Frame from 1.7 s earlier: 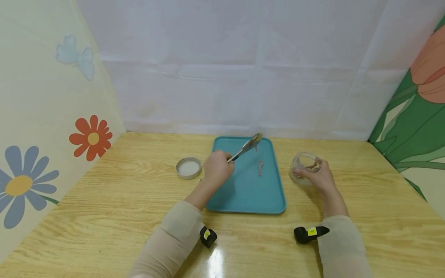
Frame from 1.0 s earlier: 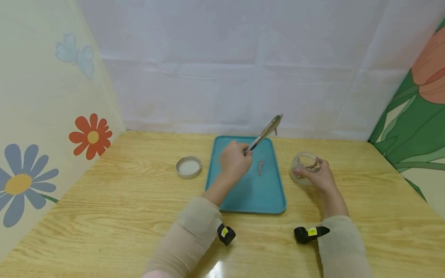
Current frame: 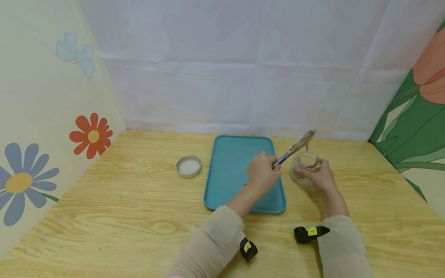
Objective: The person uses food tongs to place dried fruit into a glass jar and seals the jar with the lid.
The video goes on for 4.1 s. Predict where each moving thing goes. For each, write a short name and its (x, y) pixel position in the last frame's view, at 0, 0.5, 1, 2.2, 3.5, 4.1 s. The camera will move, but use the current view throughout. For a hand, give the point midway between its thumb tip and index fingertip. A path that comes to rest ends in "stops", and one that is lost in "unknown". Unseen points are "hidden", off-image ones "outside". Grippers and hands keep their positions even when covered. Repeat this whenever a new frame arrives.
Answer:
metal food tongs: (280, 161) (282, 169) (281, 171) (263, 158) (239, 173) (236, 174)
dried fruit strip: (307, 146) (308, 158) hidden hidden hidden hidden
left hand: (272, 164) (273, 172) (271, 175) (256, 161) (226, 180) (223, 178)

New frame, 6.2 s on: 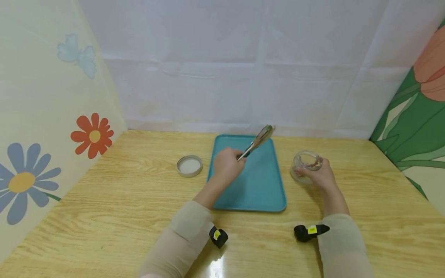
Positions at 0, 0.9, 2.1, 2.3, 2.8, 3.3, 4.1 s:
metal food tongs: (244, 154) (278, 151) (281, 169) (280, 169) (279, 166) (265, 153) (231, 144)
dried fruit strip: (272, 129) (312, 122) hidden hidden hidden hidden hidden
left hand: (238, 156) (271, 154) (274, 175) (273, 175) (273, 170) (261, 157) (229, 146)

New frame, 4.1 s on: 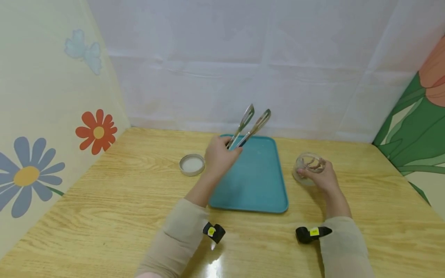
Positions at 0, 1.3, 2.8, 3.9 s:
metal food tongs: (234, 144) (181, 147) (151, 162) (150, 165)
left hand: (232, 146) (179, 147) (146, 164) (146, 169)

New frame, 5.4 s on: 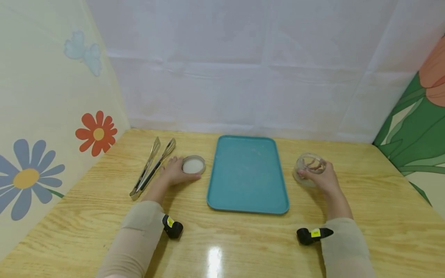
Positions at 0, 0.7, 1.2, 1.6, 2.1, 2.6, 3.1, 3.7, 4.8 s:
clear glass jar: (309, 169) (309, 169) (306, 166) (302, 152) (294, 148) (275, 151) (263, 156) (260, 158) (256, 160)
round jar lid: (193, 165) (191, 165) (190, 163) (193, 157) (211, 149) (228, 148) (235, 148) (234, 149) (245, 142)
left hand: (184, 166) (183, 166) (182, 164) (185, 158) (203, 151) (220, 150) (227, 150) (226, 151) (241, 141)
right hand: (303, 164) (304, 164) (301, 160) (295, 146) (287, 142) (266, 146) (255, 150) (252, 152) (244, 154)

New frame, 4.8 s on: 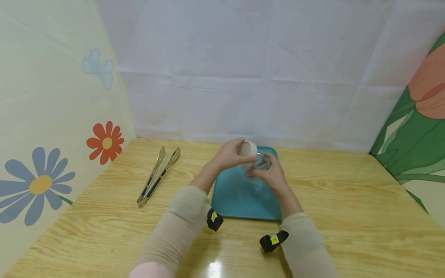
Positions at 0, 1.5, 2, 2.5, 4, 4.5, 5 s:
round jar lid: (248, 150) (255, 161) stops
left hand: (244, 149) (251, 164) (256, 155) (252, 165) (253, 165) stops

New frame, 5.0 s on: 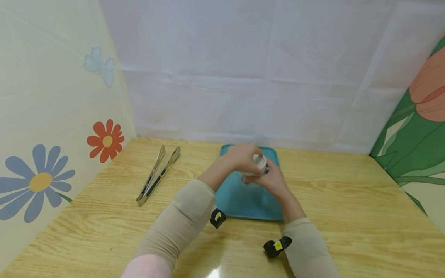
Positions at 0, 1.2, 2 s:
clear glass jar: (253, 172) (277, 162) (305, 173)
round jar lid: (256, 161) (280, 155) (310, 164)
left hand: (256, 164) (240, 134) unknown
right hand: (242, 167) (270, 160) (297, 167)

